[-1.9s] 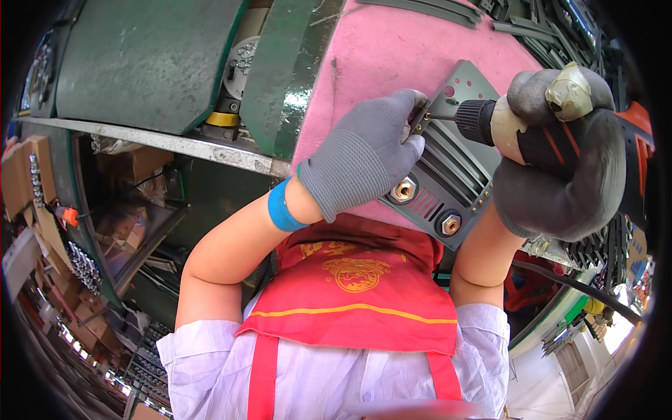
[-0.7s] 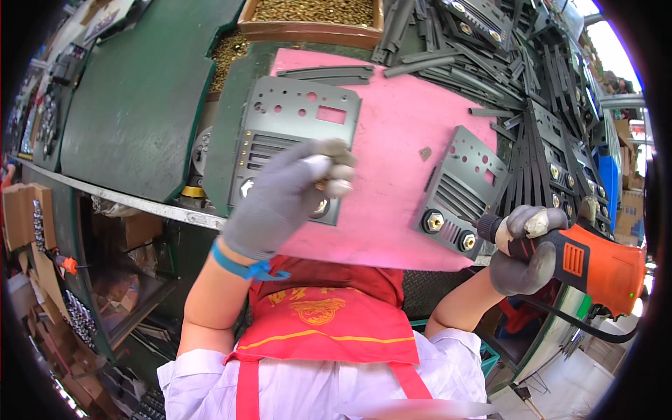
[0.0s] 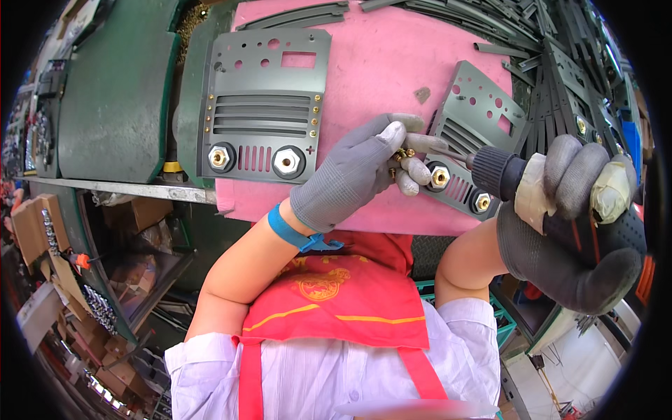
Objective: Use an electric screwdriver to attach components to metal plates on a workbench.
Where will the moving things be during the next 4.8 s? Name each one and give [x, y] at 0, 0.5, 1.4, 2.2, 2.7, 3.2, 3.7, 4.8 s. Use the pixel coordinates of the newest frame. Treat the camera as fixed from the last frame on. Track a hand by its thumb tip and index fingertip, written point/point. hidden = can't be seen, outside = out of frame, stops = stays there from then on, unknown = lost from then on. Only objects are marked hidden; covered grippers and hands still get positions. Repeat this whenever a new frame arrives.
orange and black electric screwdriver: [583, 215] [577, 214] [562, 180] [529, 132] [540, 158] [559, 170] [559, 174] [558, 145]
left hand: [399, 120]/[426, 130] [410, 113]/[434, 162] [426, 165]/[423, 128] [425, 166]/[415, 146] [415, 158]/[415, 138] [407, 105]/[423, 135] [408, 100]/[428, 148] [429, 160]/[425, 125]
right hand: [615, 295]/[600, 212] [610, 320]/[605, 228] [610, 226]/[577, 156] [560, 121]/[522, 99] [564, 151]/[528, 126] [552, 141]/[513, 109] [531, 118]/[492, 85] [545, 127]/[523, 97]

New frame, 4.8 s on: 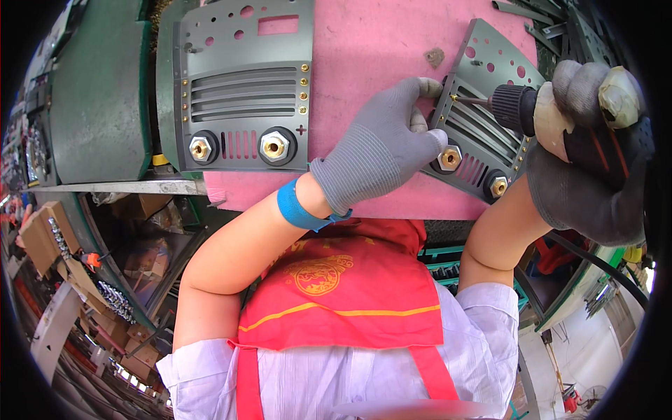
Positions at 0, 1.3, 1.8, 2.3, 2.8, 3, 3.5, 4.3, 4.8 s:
orange and black electric screwdriver: [598, 142] [586, 185] [582, 183] [590, 225] [601, 46] [605, 73] hidden hidden hidden
left hand: [444, 136]/[437, 93] [441, 137]/[430, 108] [440, 138]/[427, 107] [442, 139]/[433, 110] [444, 127]/[437, 102] [444, 130]/[439, 108] [418, 101]/[431, 86] [426, 80]/[452, 103] [450, 91]/[469, 137]
right hand: [586, 116]/[559, 73] [612, 186]/[564, 133] [624, 208]/[579, 155] [595, 219]/[576, 165] [548, 8]/[535, 21] [521, 39]/[535, 7] unknown

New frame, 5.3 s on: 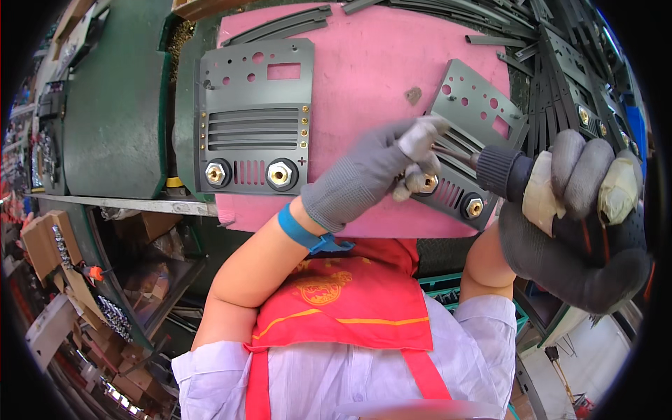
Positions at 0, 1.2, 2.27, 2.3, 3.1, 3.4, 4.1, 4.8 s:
orange and black electric screwdriver: [588, 215] [537, 108] [552, 162] [551, 160] [570, 170] [567, 166] [549, 107] [539, 89]
left hand: [432, 124]/[446, 139] [425, 152]/[421, 118] [405, 91]/[435, 143] [405, 91]/[436, 143] [403, 92]/[443, 129] [405, 95]/[441, 139] [428, 146]/[422, 112] [429, 143]/[428, 112]
right hand: [638, 246]/[607, 187] [535, 101]/[536, 62] [483, 180]/[483, 108] [475, 171]/[477, 102] [512, 135]/[539, 123] [483, 106]/[515, 87] [571, 61]/[525, 44] [547, 65]/[501, 55]

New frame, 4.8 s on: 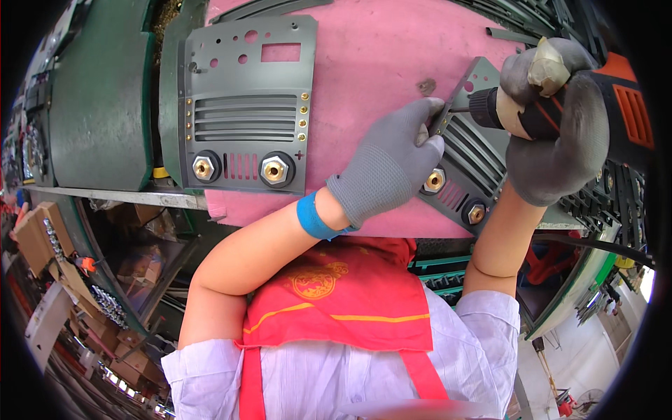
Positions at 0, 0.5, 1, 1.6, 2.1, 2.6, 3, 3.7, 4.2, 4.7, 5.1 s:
orange and black electric screwdriver: [572, 113] [639, 251] [638, 234] hidden hidden hidden hidden hidden hidden hidden hidden
gray vented metal plate with two sockets: [248, 107] [248, 107] [248, 107] [241, 114] [241, 153] [211, 168] [217, 180] [222, 169] [218, 171] [215, 162] [213, 168]
gray vented metal plate with two sockets: [472, 145] [474, 153] [474, 153] [478, 155] [387, 129] [348, 164] stops
gray vented metal plate with two sockets: hidden hidden hidden hidden hidden hidden hidden hidden [456, 180] [469, 179] [468, 171]
gray vented metal plate with two sockets: hidden hidden hidden hidden hidden hidden hidden outside [511, 242] [523, 246] [503, 232]
left hand: [439, 141]/[439, 106] [420, 119]/[424, 99] outside [293, 114]/[312, 102] [183, 148]/[175, 118] [220, 130]/[192, 72] [292, 130]/[293, 69] [286, 112]/[291, 54] [286, 116]/[293, 59] [295, 117]/[303, 61] [295, 121]/[302, 64]

